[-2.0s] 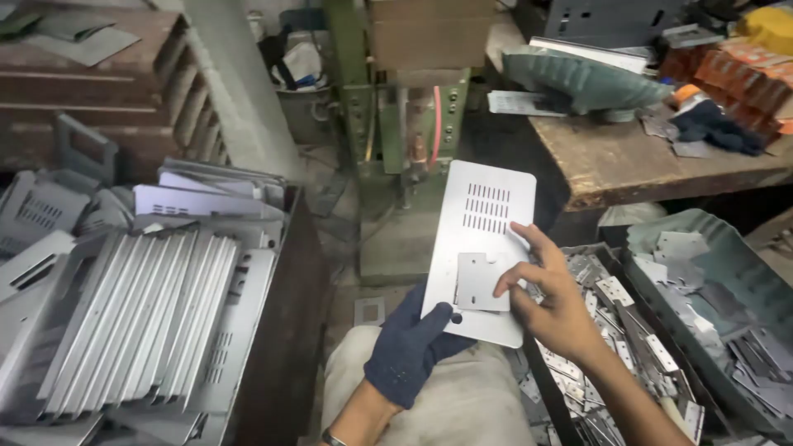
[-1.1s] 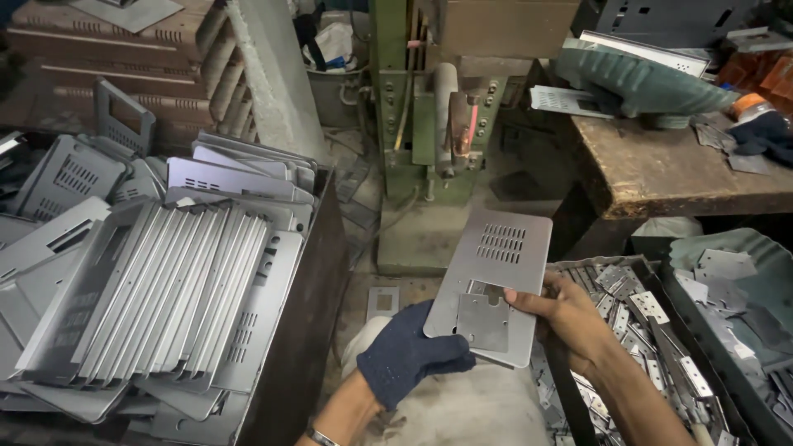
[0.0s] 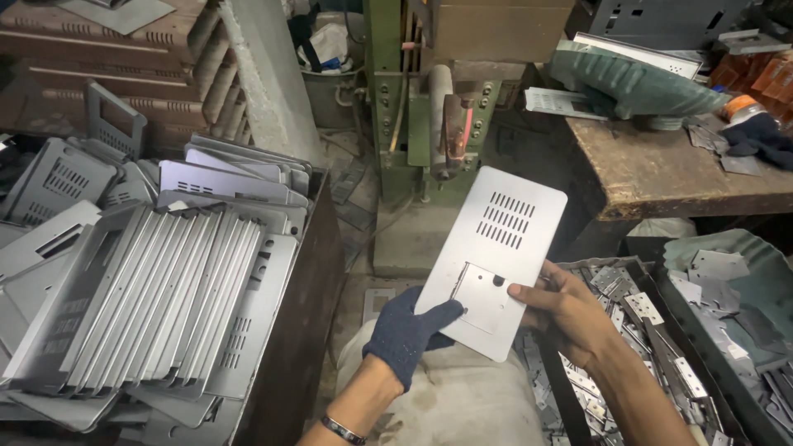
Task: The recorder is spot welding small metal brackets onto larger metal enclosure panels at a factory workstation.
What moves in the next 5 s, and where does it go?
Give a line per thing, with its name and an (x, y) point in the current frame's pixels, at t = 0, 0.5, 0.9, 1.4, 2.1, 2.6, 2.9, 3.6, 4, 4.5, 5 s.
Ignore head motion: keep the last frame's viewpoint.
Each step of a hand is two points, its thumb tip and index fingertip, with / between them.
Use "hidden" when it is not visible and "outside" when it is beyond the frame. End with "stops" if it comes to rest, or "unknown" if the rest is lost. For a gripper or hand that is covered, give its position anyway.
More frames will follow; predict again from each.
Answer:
vented metal enclosure panel: (492, 261) (490, 257) (489, 259) (491, 257) (489, 258) (492, 251) (508, 235) (469, 131) (473, 139) (472, 135) (475, 128)
small square metal plate: (481, 297) (479, 294) (479, 294) (479, 293) (478, 294) (483, 287) (500, 269) (475, 148) (476, 150) (477, 147) (480, 139)
left hand: (456, 304)/(456, 294) (454, 302)/(453, 293) (453, 296)/(454, 291) (451, 296)/(451, 290) (453, 299)/(450, 290) (459, 293)/(457, 281) (477, 277)/(473, 269) (453, 155)/(444, 147) (453, 151)/(444, 148) (446, 157)/(445, 153) (448, 151)/(448, 145)
right hand: (510, 290)/(504, 262) (509, 283)/(505, 255) (511, 279)/(503, 255) (509, 281)/(502, 257) (510, 280)/(504, 260) (514, 275)/(507, 253) (532, 258)/(524, 241) (501, 133)/(500, 124) (501, 131)/(493, 121) (502, 133)/(507, 131) (505, 121)/(522, 122)

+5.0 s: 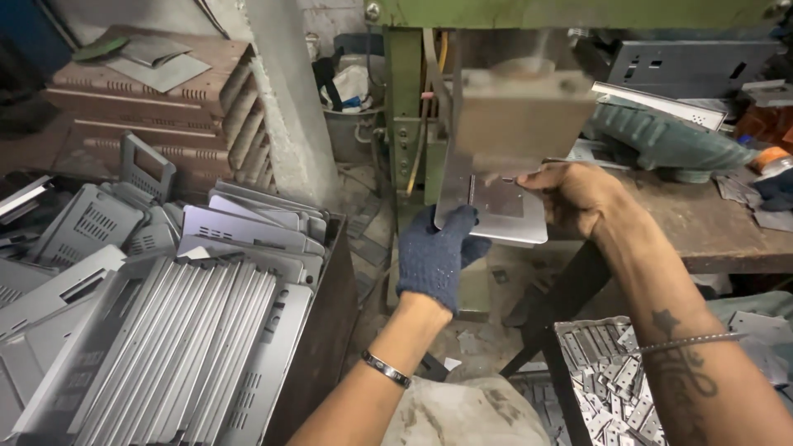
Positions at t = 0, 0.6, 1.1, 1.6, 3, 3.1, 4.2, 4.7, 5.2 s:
vented metal enclosure panel: (493, 186) (491, 185) (491, 174) (491, 177) (566, 270) (566, 276) hidden hidden hidden
small square metal plate: (498, 197) (496, 196) (497, 184) (495, 187) (542, 311) (539, 316) hidden hidden hidden
vented metal enclosure panel: (89, 348) (89, 348) (89, 348) (89, 348) (89, 348) (89, 348) (89, 348) (84, 358) (226, 335)
left hand: (467, 212)/(466, 205) (453, 215)/(459, 200) (453, 199)/(457, 188) (455, 207)/(463, 200) (488, 334)/(484, 291) (500, 343)/(477, 282) (246, 244)/(249, 247) (145, 310)/(130, 300) (220, 279)/(242, 256)
right hand: (523, 177)/(540, 179) (522, 179)/(525, 171) (526, 157)/(520, 150) (526, 169)/(522, 160) (594, 302)/(590, 276) (597, 306)/(593, 282) unknown

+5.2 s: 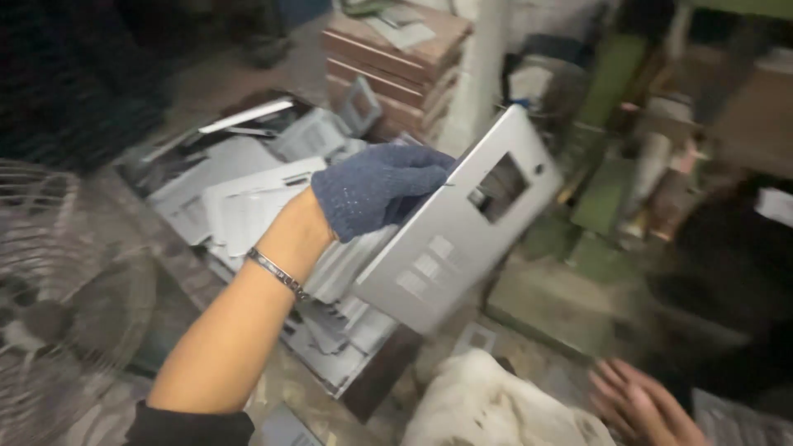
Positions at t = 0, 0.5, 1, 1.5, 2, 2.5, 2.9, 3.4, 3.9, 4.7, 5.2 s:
vented metal enclosure panel: (456, 225) (603, 335) (643, 318) (618, 352) (630, 350) (618, 332) (617, 325) (619, 325) (612, 314) (620, 311) (619, 304)
small metal hinge bracket: hidden hidden hidden hidden hidden outside (631, 376) (625, 369) (639, 356) (648, 361) (650, 356)
left hand: (439, 193)/(454, 185) (523, 318)/(540, 308) (553, 296)/(582, 292) (576, 354)/(601, 345) (598, 386)/(622, 362) (595, 390)/(607, 370) (592, 378)/(607, 359) (595, 374)/(608, 364) (593, 358)/(606, 343) (590, 333)/(599, 316) (590, 330)/(600, 320)

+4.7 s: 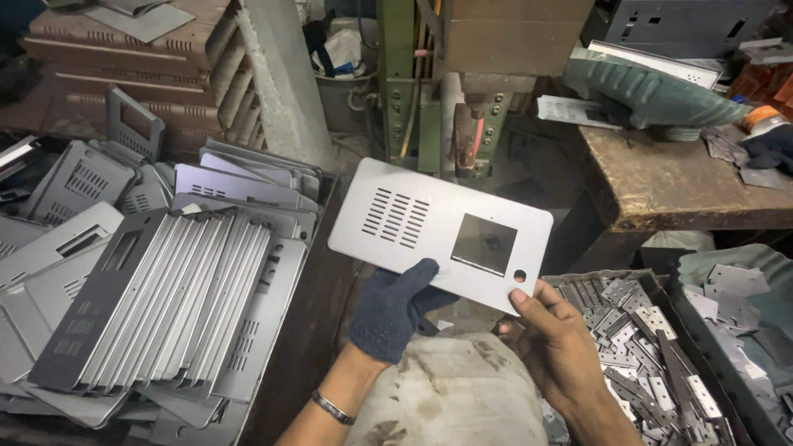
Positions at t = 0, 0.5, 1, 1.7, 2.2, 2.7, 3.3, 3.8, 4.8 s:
vented metal enclosure panel: (440, 235) (437, 230) (435, 228) (433, 211) (433, 183) (424, 124) (424, 125) (423, 125) (434, 128)
small metal hinge bracket: (477, 266) (476, 262) (474, 259) (475, 236) (476, 205) (466, 131) (464, 133) hidden hidden
left hand: (426, 265)/(432, 245) (425, 262)/(434, 248) (425, 262)/(435, 248) (422, 241)/(429, 224) (426, 210)/(432, 197) (421, 133)/(422, 132) (420, 134)/(422, 134) (420, 135)/(424, 135) (397, 144)/(391, 136)
right hand: (520, 293)/(508, 282) (519, 288)/(505, 278) (518, 282)/(506, 271) (522, 257)/(509, 249) (522, 225)/(511, 217) (511, 141)/(505, 144) (511, 139)/(505, 140) (511, 140)/(507, 139) (530, 142)/(526, 144)

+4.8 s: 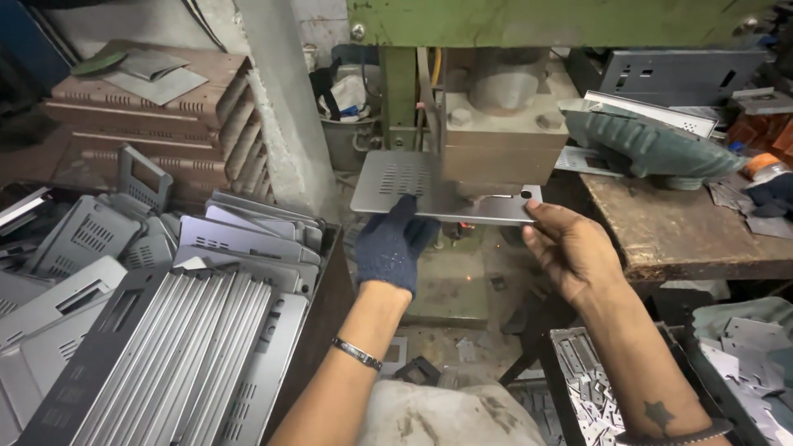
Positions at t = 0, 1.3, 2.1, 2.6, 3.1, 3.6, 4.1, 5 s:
vented metal enclosure panel: (444, 190) (417, 185) (445, 430) (475, 398) (518, 354) (582, 286) (547, 338) (532, 326)
small square metal plate: hidden hidden hidden hidden (736, 322) (579, 320) (536, 360) (517, 361)
left hand: (408, 205)/(402, 196) (397, 193)/(390, 184) (322, 352)/(332, 341) unknown
right hand: (539, 204)/(535, 206) (539, 224)/(523, 233) (747, 403)/(764, 407) (731, 411)/(760, 415) (762, 337)/(763, 340) (562, 325)/(583, 314) (567, 346)/(560, 324) (551, 354)/(546, 328)

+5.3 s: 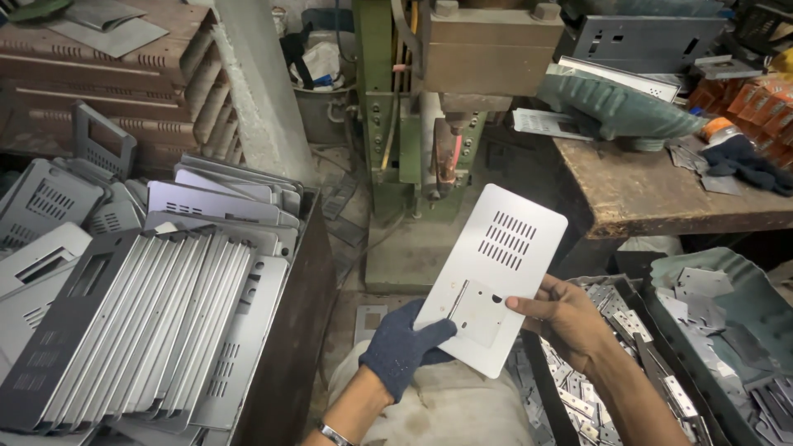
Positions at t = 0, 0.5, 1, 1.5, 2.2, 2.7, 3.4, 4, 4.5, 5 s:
vented metal enclosure panel: (492, 279) (487, 281) (483, 276) (512, 206) (459, 159) (461, 164) (458, 161) (459, 159) (459, 154) (458, 161)
small square metal plate: (478, 313) (474, 315) (474, 310) (507, 235) (462, 171) (465, 173) (464, 173) (466, 169) stops
left hand: (451, 324)/(452, 308) (446, 325)/(449, 309) (445, 322)/(449, 307) (479, 249)/(477, 239) (440, 181)/(430, 172) (441, 183)/(438, 179) (440, 189)/(438, 175) (436, 192)/(437, 188) (436, 178)/(439, 183) (429, 181)/(433, 179)
right hand: (510, 304)/(507, 281) (506, 304)/(504, 281) (503, 297)/(499, 275) (543, 219)/(546, 199) (487, 154)/(483, 138) (490, 155)/(486, 137) (491, 153)/(488, 134) (493, 147)/(500, 118) (494, 147)/(496, 135) (500, 149)/(496, 147)

